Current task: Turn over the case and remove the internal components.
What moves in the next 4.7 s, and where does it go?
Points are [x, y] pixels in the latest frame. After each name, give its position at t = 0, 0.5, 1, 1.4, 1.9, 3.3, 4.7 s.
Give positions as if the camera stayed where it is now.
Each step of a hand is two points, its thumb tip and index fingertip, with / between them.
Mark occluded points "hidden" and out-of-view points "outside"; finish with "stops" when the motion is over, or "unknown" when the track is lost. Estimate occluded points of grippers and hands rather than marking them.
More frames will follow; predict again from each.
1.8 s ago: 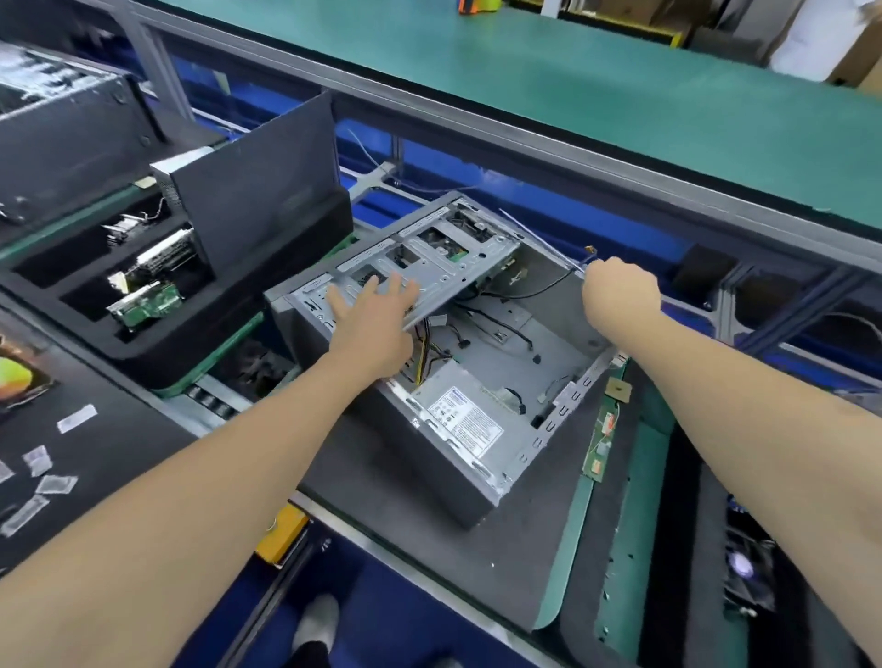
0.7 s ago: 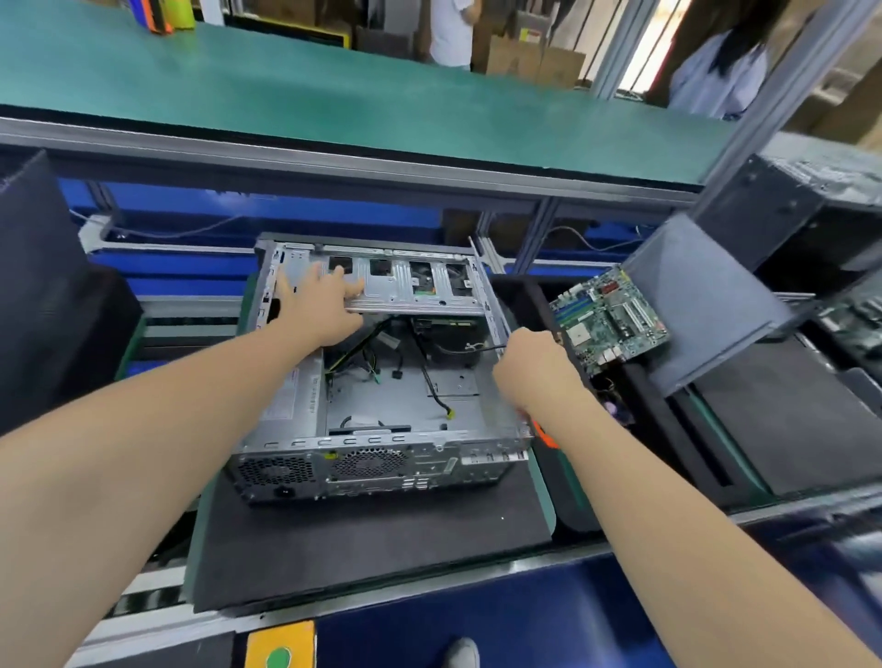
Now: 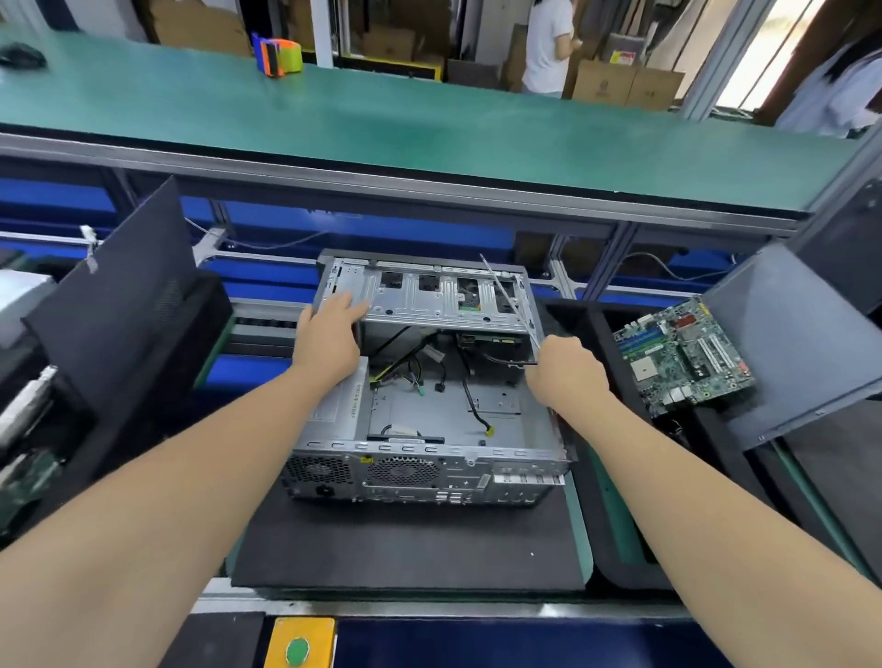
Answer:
orange-handled screwdriver: [535, 347] [518, 343] [519, 348] [514, 355] [515, 358] [681, 318] [734, 467]
small green circuit board module: [492, 347] [486, 350] [491, 350] [488, 360] [466, 378] [670, 354] [759, 528]
left hand: [335, 340]/[364, 303] [481, 340]/[480, 348] [482, 341]/[477, 350] [482, 374]/[485, 374] [447, 380]/[449, 384] [678, 360]/[679, 361] [730, 520]/[730, 480]
right hand: [540, 366]/[549, 364] [512, 349]/[504, 352] [517, 352]/[502, 350] [516, 370]/[503, 355] [510, 369]/[506, 361] [682, 323]/[689, 312] [748, 494]/[735, 485]

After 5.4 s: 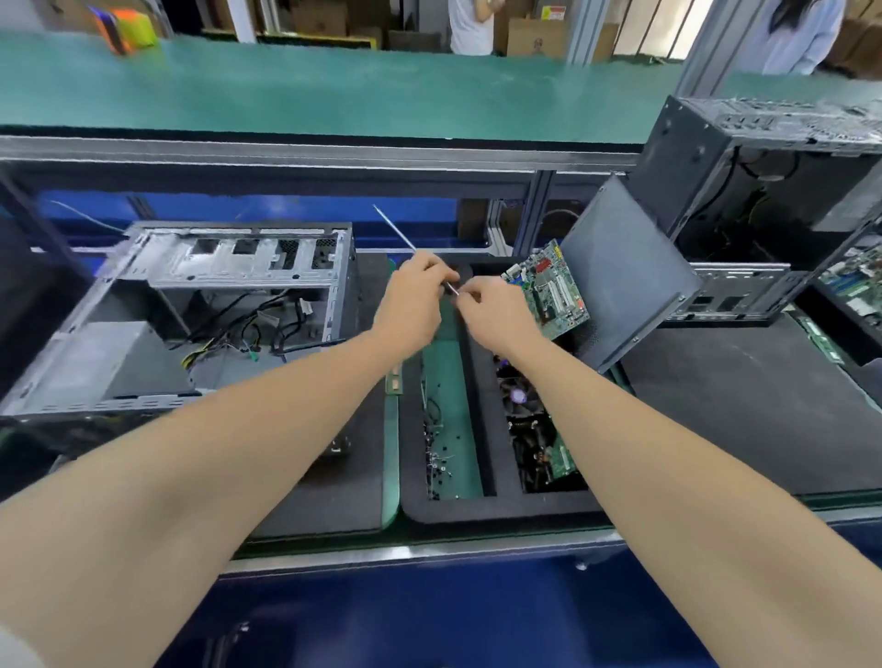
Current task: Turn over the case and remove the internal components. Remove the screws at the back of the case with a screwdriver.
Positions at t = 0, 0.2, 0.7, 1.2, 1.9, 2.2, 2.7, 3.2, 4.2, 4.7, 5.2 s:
orange-handled screwdriver: [452, 289] [379, 291] [153, 247] [113, 314] [82, 481] [23, 581] outside outside outside outside outside
left hand: [425, 296]/[447, 284] [336, 270]/[346, 262] [162, 264]/[183, 265] [141, 277]/[161, 247] [134, 310]/[136, 312] [86, 390]/[97, 350] [66, 421]/[59, 427] [90, 446]/[113, 430] [85, 448]/[112, 428] [85, 443]/[103, 438] [83, 442]/[97, 437]
right hand: [468, 297]/[457, 307] [383, 293]/[362, 291] [126, 250]/[109, 250] [94, 303]/[76, 286] [81, 427]/[62, 444] [17, 534]/[3, 554] outside [2, 612]/outside [1, 614]/outside outside outside

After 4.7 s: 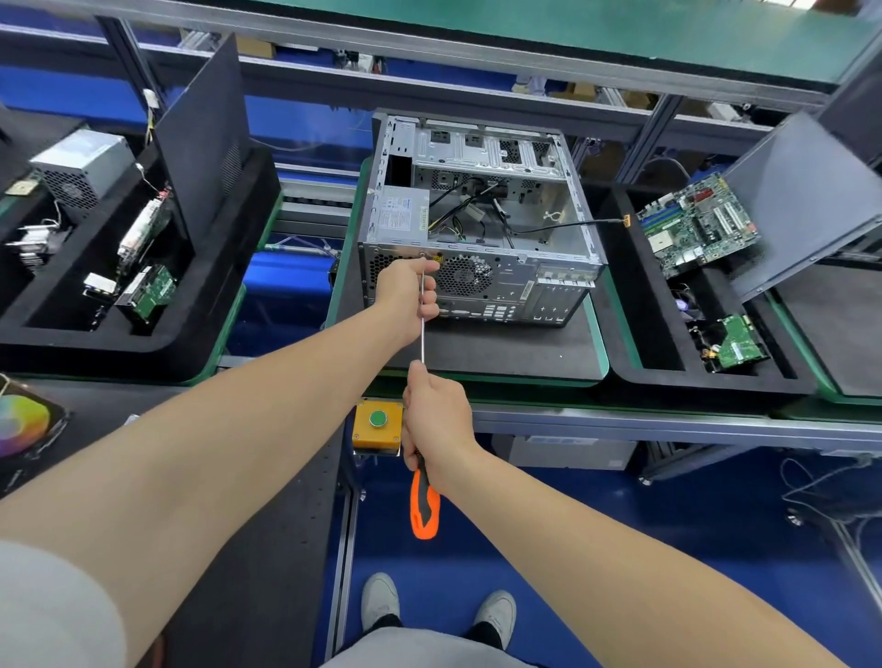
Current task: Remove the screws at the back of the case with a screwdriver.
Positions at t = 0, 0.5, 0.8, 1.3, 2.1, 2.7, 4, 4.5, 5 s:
orange-handled screwdriver: [423, 406] [413, 412] [410, 411] [408, 410] [418, 409] [429, 408] [428, 409] [442, 409] [433, 405]
right hand: [421, 367]/[407, 406] [412, 367]/[391, 421] [408, 372]/[409, 444] [409, 382]/[387, 440] [420, 389]/[398, 439] [428, 404]/[414, 453] [430, 399]/[407, 444] [432, 386]/[423, 425] [434, 395]/[416, 441]

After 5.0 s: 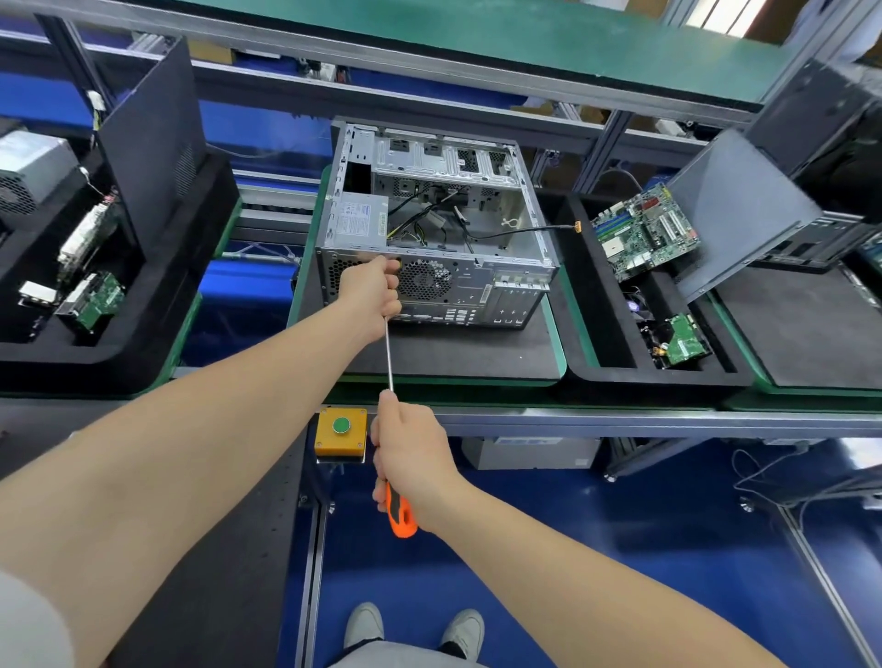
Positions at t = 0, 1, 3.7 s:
orange-handled screwdriver: [391, 406] [399, 407] [415, 401]
right hand: [393, 397]/[376, 444] [381, 410]/[393, 414] [402, 398]/[405, 399]

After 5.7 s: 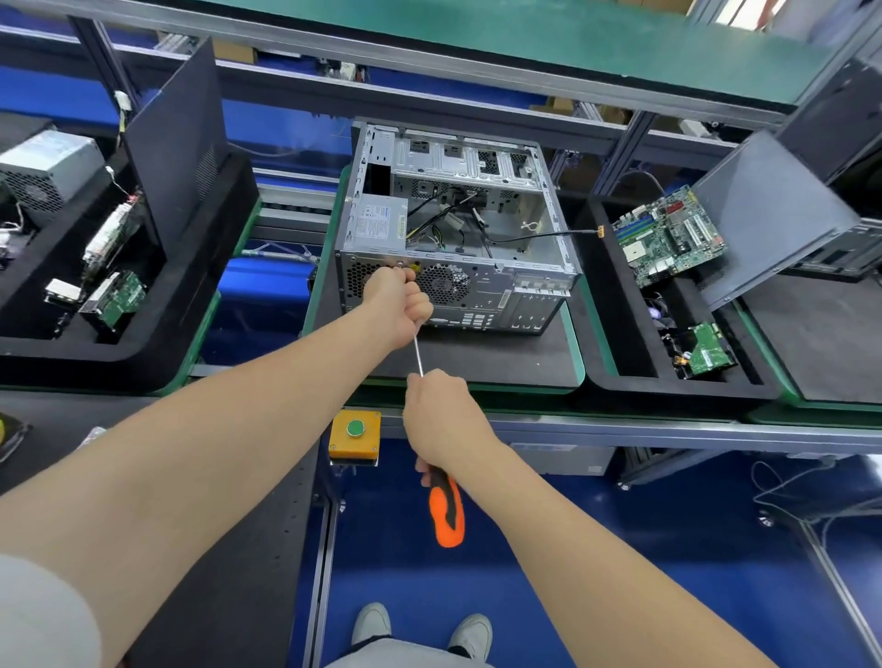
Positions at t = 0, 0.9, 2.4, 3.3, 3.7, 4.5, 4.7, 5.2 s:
orange-handled screwdriver: [427, 410] [443, 406] [406, 414] [416, 410] [408, 412] [410, 416] [418, 414] [442, 399]
left hand: [404, 281]/[411, 276] [402, 283]/[414, 279] [405, 272]/[409, 269] [401, 277]/[415, 271] [404, 271]/[416, 270] [408, 276]/[416, 278] [410, 270]/[415, 274] [428, 289]/[439, 292]
right hand: [416, 387]/[420, 414] [433, 406]/[434, 403] [397, 372]/[379, 398] [399, 377]/[380, 390] [401, 387]/[382, 408] [404, 393]/[385, 420] [410, 393]/[391, 423] [435, 377]/[416, 408]

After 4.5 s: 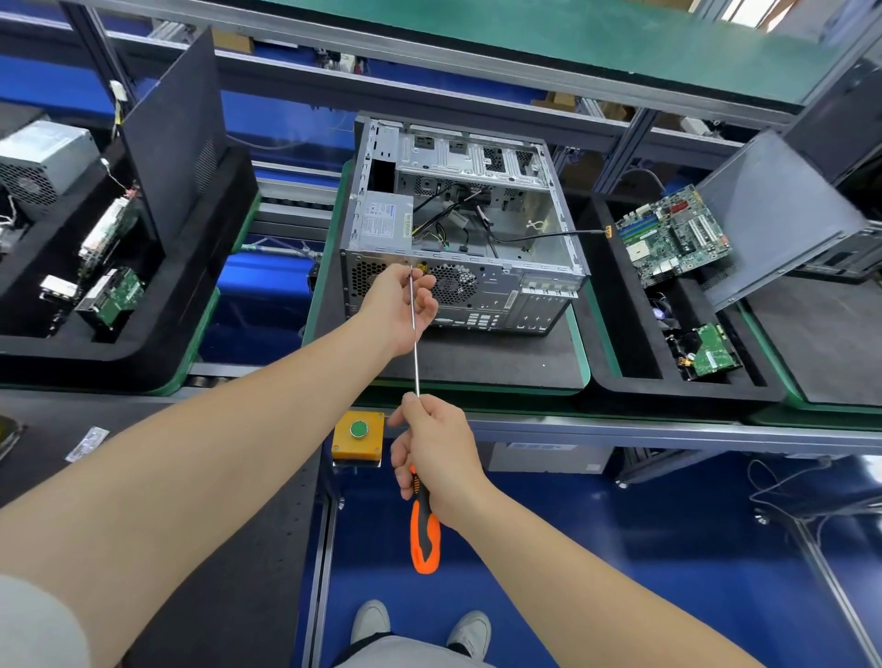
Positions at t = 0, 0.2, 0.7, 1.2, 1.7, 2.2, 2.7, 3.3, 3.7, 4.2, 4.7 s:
orange-handled screwdriver: [418, 420] [425, 418] [450, 404] [575, 347] [678, 345] [675, 341] [655, 288] [429, 364] [370, 390] [379, 411] [378, 411]
left hand: [414, 277]/[422, 278] [416, 270]/[422, 274] [435, 289]/[445, 293] [561, 310]/[563, 311] [647, 333]/[643, 334] [620, 353]/[612, 348] [659, 204]/[674, 206] [404, 231]/[411, 216] [341, 256]/[352, 244] [359, 279]/[364, 279] [357, 287]/[366, 276]
right hand: [411, 397]/[391, 424] [417, 397]/[398, 427] [443, 380]/[423, 413] [577, 328]/[549, 356] [674, 340]/[656, 344] [669, 338]/[656, 343] [655, 282]/[637, 292] [423, 332]/[395, 332] [362, 366]/[337, 370] [372, 394]/[347, 393] [373, 391]/[349, 396]

